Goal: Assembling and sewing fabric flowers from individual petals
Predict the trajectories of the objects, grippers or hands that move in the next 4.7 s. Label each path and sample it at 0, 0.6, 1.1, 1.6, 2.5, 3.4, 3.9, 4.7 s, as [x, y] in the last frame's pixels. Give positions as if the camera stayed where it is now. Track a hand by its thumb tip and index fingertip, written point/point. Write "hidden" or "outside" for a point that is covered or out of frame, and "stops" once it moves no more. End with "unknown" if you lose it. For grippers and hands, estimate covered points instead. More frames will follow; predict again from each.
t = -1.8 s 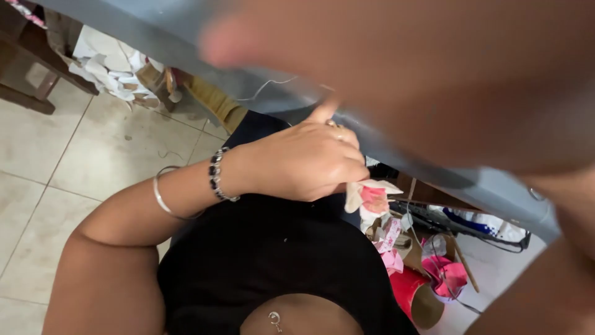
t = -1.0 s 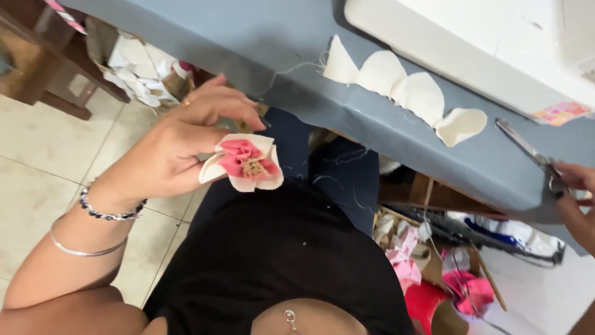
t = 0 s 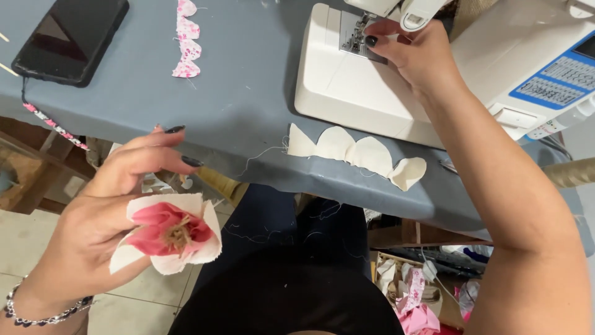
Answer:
pink and cream fabric flower on a stick: [169, 233] [162, 243] [162, 247] [168, 246] hidden [281, 60] [254, 88] [257, 94]
left hand: [173, 230]/[177, 229] [160, 236]/[167, 233] [161, 238]/[171, 236] [166, 239]/[174, 234] unknown
right hand: [372, 44]/[371, 32] [374, 40]/[383, 31] [398, 54]/[401, 48] [409, 97]/[397, 94] [386, 58]/[384, 54] [344, 82]/[350, 80] [256, 108]/[246, 74] [255, 114]/[253, 88]

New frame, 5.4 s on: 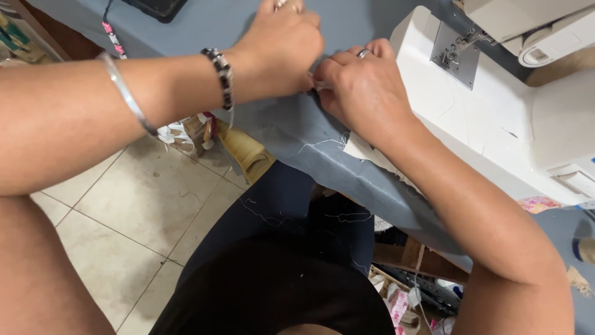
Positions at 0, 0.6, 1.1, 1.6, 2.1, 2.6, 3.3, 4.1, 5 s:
pink and cream fabric flower on a stick: [319, 85] [309, 82] [306, 84] [307, 87] [310, 83] [314, 216] [319, 222] [306, 226] [291, 228]
left hand: [315, 85]/[299, 69] [295, 84]/[287, 94] [293, 81]/[299, 73] [298, 90]/[304, 87] [304, 83]/[298, 86] [286, 222]/[278, 214] [304, 231]/[300, 216] [296, 237]/[281, 220] [274, 232]/[256, 219]
right hand: [332, 82]/[321, 77] [328, 81]/[327, 73] [321, 80]/[321, 84] [318, 84]/[320, 82] [328, 83]/[325, 80] [359, 215]/[376, 182] [316, 216]/[326, 202] [326, 234]/[324, 208] [323, 235]/[320, 201]

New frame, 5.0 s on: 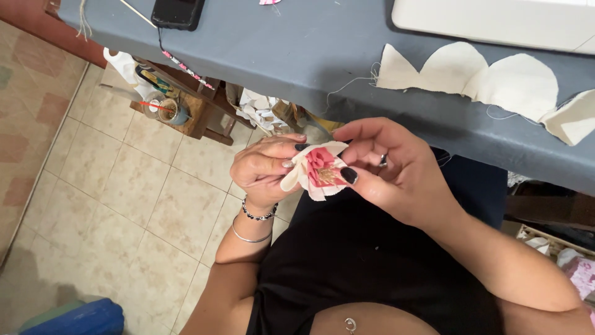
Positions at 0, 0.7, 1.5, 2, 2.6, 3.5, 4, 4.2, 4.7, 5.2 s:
pink and cream fabric flower on a stick: [318, 170] [319, 174] [326, 190] [215, 230] [228, 207] [235, 198] stops
large white fabric flower on a stick with twine bow: hidden hidden hidden [110, 1] outside outside outside outside outside outside
left hand: [308, 178]/[288, 168] [301, 183]/[290, 169] [304, 195]/[300, 178] [202, 228]/[205, 222] [218, 208]/[213, 208] [231, 205]/[220, 202] [231, 206]/[220, 203] [227, 207]/[218, 206] [232, 205]/[220, 202] [228, 207]/[216, 205]
right hand: [345, 171]/[340, 137] [339, 175]/[335, 147] [318, 203]/[313, 169] [145, 12]/[155, 12] outside outside outside outside outside outside

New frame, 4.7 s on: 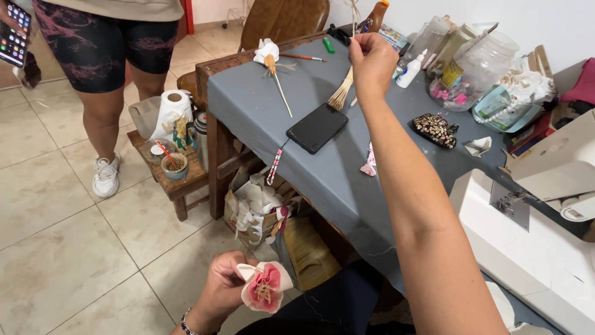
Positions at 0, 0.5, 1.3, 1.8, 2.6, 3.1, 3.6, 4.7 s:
pink and cream fabric flower on a stick: [264, 286] [265, 286] [269, 290] [270, 288] [285, 290] [285, 292] [293, 286] [290, 300]
large white fabric flower on a stick with twine bow: [354, 9] [354, 16] [250, 73] stops
small white fabric flower on a stick with tan wrap: [269, 59] [269, 59] [269, 59] [278, 64] [384, 13] [384, 16] [390, 0] [297, 48]
left hand: [261, 290]/[241, 281] [261, 290]/[241, 282] [262, 291]/[247, 286] [264, 289]/[247, 282] [279, 295]/[265, 280] [281, 295]/[266, 287] [281, 291]/[267, 279] [283, 303]/[267, 294]
right hand: [355, 41]/[353, 43] [353, 42]/[350, 45] [268, 114]/[272, 116] [297, 98]/[294, 100] [365, 61]/[365, 60] [364, 67]/[365, 68] [355, 74]/[356, 76] [308, 107]/[306, 109]

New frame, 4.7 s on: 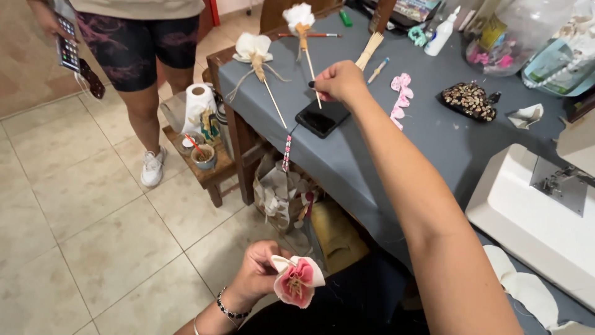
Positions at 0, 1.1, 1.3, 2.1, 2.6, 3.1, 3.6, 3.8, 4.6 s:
pink and cream fabric flower on a stick: [297, 280] [340, 280] [376, 275] [466, 303] [458, 315] outside outside outside outside
small white fabric flower on a stick with tan wrap: [301, 25] [285, 60] [285, 60] hidden hidden hidden hidden hidden hidden
left hand: [288, 282]/[275, 273] [322, 286]/[314, 269] [363, 276]/[346, 265] [440, 309]/[435, 293] [431, 315]/[428, 299] outside/[429, 324] [441, 332]/[442, 316] [443, 330]/[447, 314] [432, 334]/[434, 326]
right hand: [319, 87]/[316, 89] [324, 135]/[316, 127] [421, 245]/[408, 230] [450, 318]/[465, 302] [436, 323]/[455, 311] outside/[455, 322] outside/[473, 323] outside/[481, 321] outside

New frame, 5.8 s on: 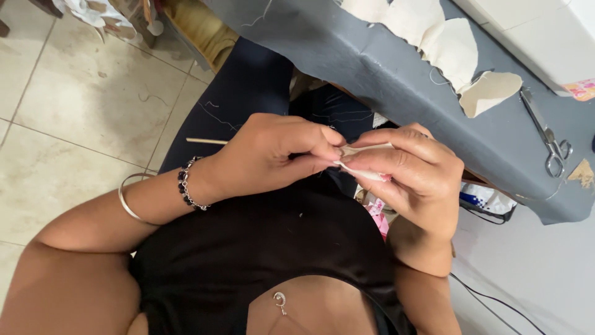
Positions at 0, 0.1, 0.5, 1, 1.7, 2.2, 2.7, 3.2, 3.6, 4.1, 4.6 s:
pink and cream fabric flower on a stick: [363, 161] [364, 161] [339, 157] [329, 141] [325, 107] [331, 118] [334, 127] [339, 136] [342, 131] [340, 136] [312, 144]
left hand: [333, 164]/[336, 156] [332, 164]/[333, 156] [310, 153]/[308, 143] [303, 143]/[296, 131] [292, 122]/[285, 101] [300, 130]/[292, 110] [305, 136]/[297, 119] [313, 138]/[308, 125] [317, 137]/[312, 128] [314, 144]/[308, 129] [283, 147]/[278, 131]
right hand: [351, 163]/[351, 160] [350, 169]/[351, 160] [351, 206]/[396, 140] [361, 185]/[389, 137] [330, 140]/[345, 120] [329, 127]/[348, 148] [335, 139]/[341, 139] [333, 161]/[340, 146] [328, 167]/[333, 149] [332, 164]/[334, 153] [354, 171]/[347, 156]

